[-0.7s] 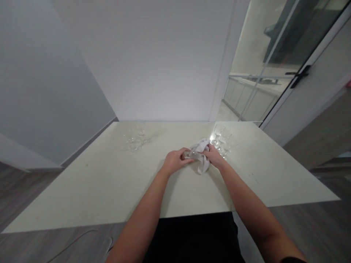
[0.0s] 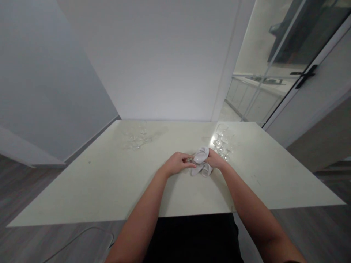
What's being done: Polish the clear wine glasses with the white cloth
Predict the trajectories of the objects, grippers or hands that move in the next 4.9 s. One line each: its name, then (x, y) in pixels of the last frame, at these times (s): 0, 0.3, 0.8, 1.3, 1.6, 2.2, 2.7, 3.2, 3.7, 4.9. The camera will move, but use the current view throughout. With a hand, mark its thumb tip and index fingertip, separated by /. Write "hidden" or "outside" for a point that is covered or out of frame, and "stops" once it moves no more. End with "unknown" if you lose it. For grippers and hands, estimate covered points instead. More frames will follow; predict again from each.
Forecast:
white cloth: (201, 161) (201, 163) (197, 164) (196, 161) (197, 159) (198, 157) (199, 156) (196, 153) (199, 161) (204, 153)
clear wine glass: (192, 159) (191, 153) (190, 153) (188, 153) (188, 154) (189, 159) (190, 160) (188, 159) (186, 153) (191, 153)
left hand: (196, 166)/(193, 159) (192, 154)/(192, 148) (188, 155)/(189, 151) (188, 157)/(188, 151) (189, 158)/(188, 153) (190, 163)/(190, 156) (193, 165)/(191, 155) (195, 166)/(191, 159) (192, 155)/(190, 148) (196, 159)/(198, 144)
right hand: (200, 160)/(197, 158) (198, 154)/(196, 153) (195, 156)/(193, 156) (195, 157)/(193, 158) (197, 159)/(196, 159) (197, 160)/(195, 159) (198, 159)/(197, 159) (195, 159)/(194, 160) (197, 153)/(193, 152) (199, 154)/(199, 153)

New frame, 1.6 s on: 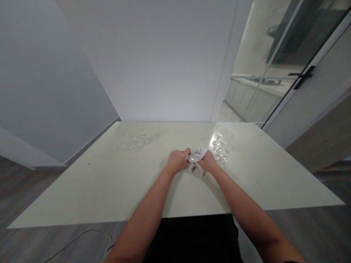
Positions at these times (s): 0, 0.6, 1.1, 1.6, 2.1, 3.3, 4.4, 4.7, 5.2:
white cloth: (196, 160) (198, 158) (199, 157) (196, 154) (198, 162) (203, 154) (201, 163) (199, 169) (196, 167)
left hand: (188, 159)/(188, 154) (190, 164)/(189, 158) (192, 166)/(191, 156) (194, 167)/(190, 160) (191, 156)/(189, 149) (195, 160)/(197, 145) (191, 159)/(199, 149) (192, 157)/(200, 152) (191, 154)/(197, 147)
right hand: (196, 160)/(195, 160) (197, 161)/(194, 161) (198, 160)/(196, 160) (195, 160)/(193, 161) (196, 154)/(193, 153) (198, 155)/(199, 154) (196, 158)/(195, 155) (194, 158)/(195, 157) (195, 154)/(191, 153)

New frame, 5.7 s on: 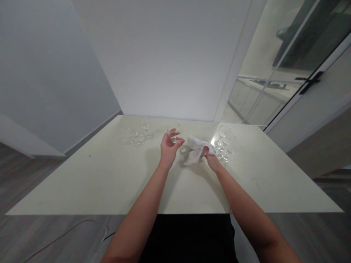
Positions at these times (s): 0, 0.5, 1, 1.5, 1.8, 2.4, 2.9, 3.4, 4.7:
white cloth: (197, 150) (197, 158) (193, 161) (196, 158) (196, 159) (193, 168) (193, 178) (194, 179) (190, 174)
clear wine glass: (175, 139) (187, 148) (186, 143) (189, 145) (188, 145) (193, 141) (209, 135) (211, 135) (212, 134)
left hand: (184, 141)/(177, 130) (196, 151)/(193, 141) (193, 150)/(189, 136) (195, 153)/(191, 137) (194, 152)/(189, 136) (196, 150)/(192, 137) (213, 140)/(207, 131) (214, 138)/(209, 129) (183, 126)/(176, 118)
right hand: (203, 147)/(197, 145) (192, 157)/(188, 152) (196, 151)/(193, 149) (196, 152)/(195, 149) (196, 151)/(197, 148) (192, 154)/(189, 152) (188, 167)/(182, 165) (190, 166)/(183, 162) (187, 168)/(184, 168)

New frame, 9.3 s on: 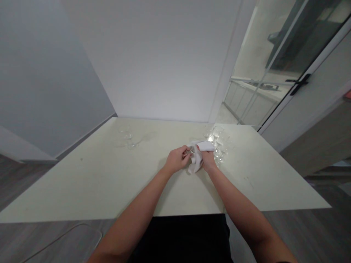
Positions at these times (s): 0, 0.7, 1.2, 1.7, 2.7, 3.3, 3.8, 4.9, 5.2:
white cloth: (199, 155) (198, 156) (199, 154) (200, 154) (199, 155) (198, 156) (198, 155) (195, 156) (191, 175)
clear wine glass: (191, 153) (191, 154) (191, 154) (190, 153) (190, 155) (190, 156) (190, 155) (184, 148) (186, 148)
left hand: (192, 156)/(190, 154) (194, 156)/(190, 157) (194, 159)/(190, 157) (192, 158)/(191, 152) (193, 161)/(191, 152) (193, 159)/(190, 154) (192, 154)/(191, 154) (191, 147)/(183, 140) (186, 145)/(190, 141)
right hand: (197, 148)/(199, 146) (198, 149)/(198, 148) (197, 150)/(198, 147) (196, 150)/(198, 146) (195, 152)/(195, 148) (195, 151)/(195, 148) (194, 153)/(195, 151) (190, 160)/(187, 158) (187, 162)/(184, 160)

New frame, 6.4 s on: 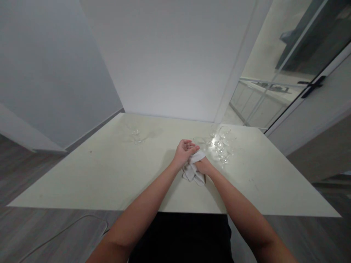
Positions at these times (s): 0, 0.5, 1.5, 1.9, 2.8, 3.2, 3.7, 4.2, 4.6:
white cloth: (194, 168) (192, 163) (205, 157) (202, 165) (198, 168) (200, 170) (199, 169) (202, 154) (203, 156)
clear wine glass: (190, 148) (182, 143) (191, 156) (189, 154) (189, 155) (188, 152) (188, 151) (191, 154) (190, 156)
left hand: (198, 147)/(192, 142) (188, 142)/(184, 133) (200, 165)/(202, 151) (200, 164)/(201, 151) (197, 155)/(193, 154) (200, 160)/(196, 148) (200, 157)/(193, 148) (200, 159)/(193, 154) (199, 158)/(191, 157)
right hand: (191, 160)/(188, 160) (194, 151)/(191, 151) (199, 157)/(196, 153) (197, 157)/(196, 155) (196, 159)/(193, 157) (197, 155)/(191, 154) (197, 155)/(191, 154) (197, 157)/(195, 156) (197, 158)/(194, 155)

